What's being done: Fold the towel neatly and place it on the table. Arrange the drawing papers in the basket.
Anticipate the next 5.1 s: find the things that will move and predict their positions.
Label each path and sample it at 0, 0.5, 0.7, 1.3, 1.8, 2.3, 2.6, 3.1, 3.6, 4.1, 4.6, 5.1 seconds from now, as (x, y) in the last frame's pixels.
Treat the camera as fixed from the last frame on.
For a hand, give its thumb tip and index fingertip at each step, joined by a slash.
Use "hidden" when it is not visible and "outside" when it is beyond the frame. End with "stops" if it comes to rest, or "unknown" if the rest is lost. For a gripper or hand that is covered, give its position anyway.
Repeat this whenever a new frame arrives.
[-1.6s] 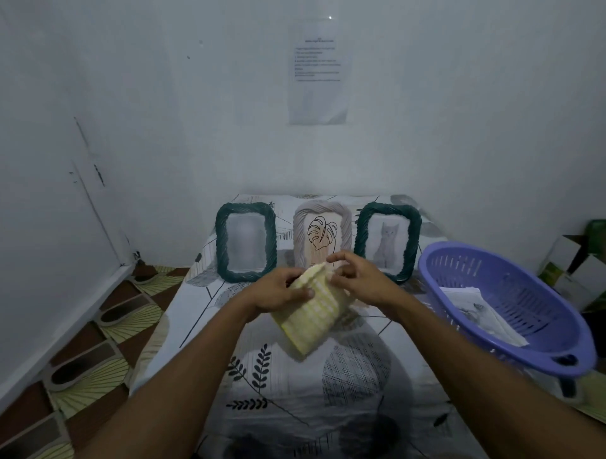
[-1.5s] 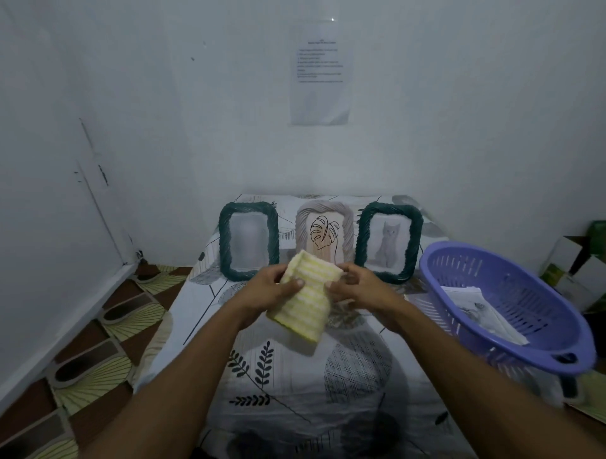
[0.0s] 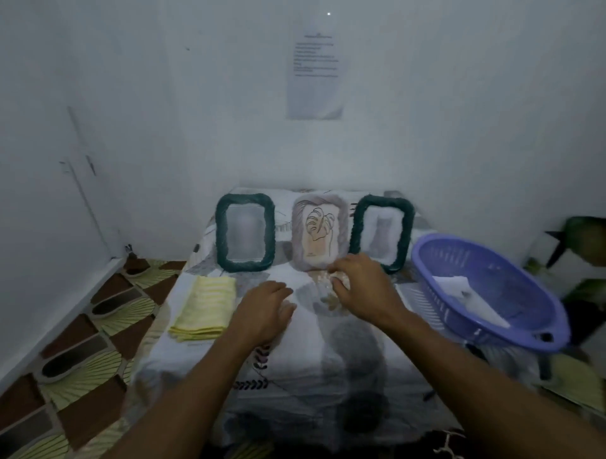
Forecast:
white drawing papers with a flower sketch: (419, 304) (419, 304) (433, 316) (420, 308) (370, 283) (336, 286) (337, 286) (347, 284) (345, 283) (347, 287) (346, 286) (465, 249)
purple plastic basket: (488, 292) (502, 286) (503, 286) (501, 283) (487, 288) stops
left hand: (295, 302)/(290, 295) (417, 309)/(393, 289) (425, 301)/(401, 275) (405, 298)/(383, 262) (352, 278)/(354, 253) (321, 282)/(316, 259) (323, 286)/(320, 272) (344, 282)/(344, 277) (328, 278)/(335, 269) (331, 282)/(337, 273) (331, 287)/(338, 279) (405, 267)/(402, 264)
right hand: (333, 278)/(328, 268) (473, 317)/(479, 323) (475, 314)/(485, 326) (468, 306)/(479, 319) (420, 288)/(419, 271) (364, 283)/(352, 276) (362, 285)/(358, 297) (357, 286)/(340, 284) (360, 277)/(354, 269) (371, 256)/(360, 259) (367, 286)/(358, 287) (485, 245)/(480, 252)

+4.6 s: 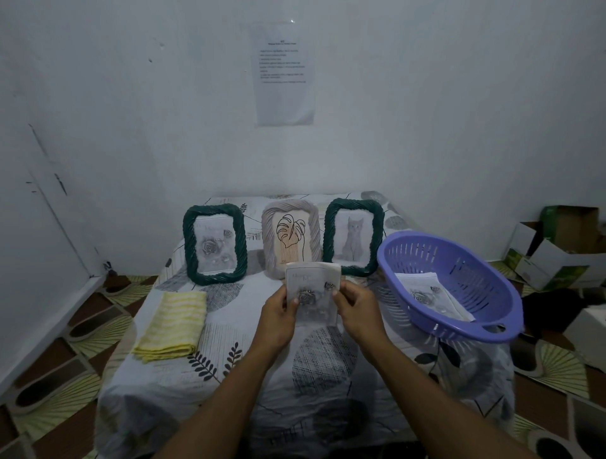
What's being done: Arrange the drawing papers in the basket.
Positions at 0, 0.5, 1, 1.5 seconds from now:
white drawing papers with a flower sketch: (312, 293) (428, 248) (430, 296) (429, 298)
left hand: (298, 295)/(305, 286) (369, 270)/(368, 266) (398, 282)/(391, 264) (399, 280)/(393, 263)
right hand: (334, 292)/(325, 293) (448, 243)/(443, 249) (441, 282)/(449, 282) (439, 282)/(443, 278)

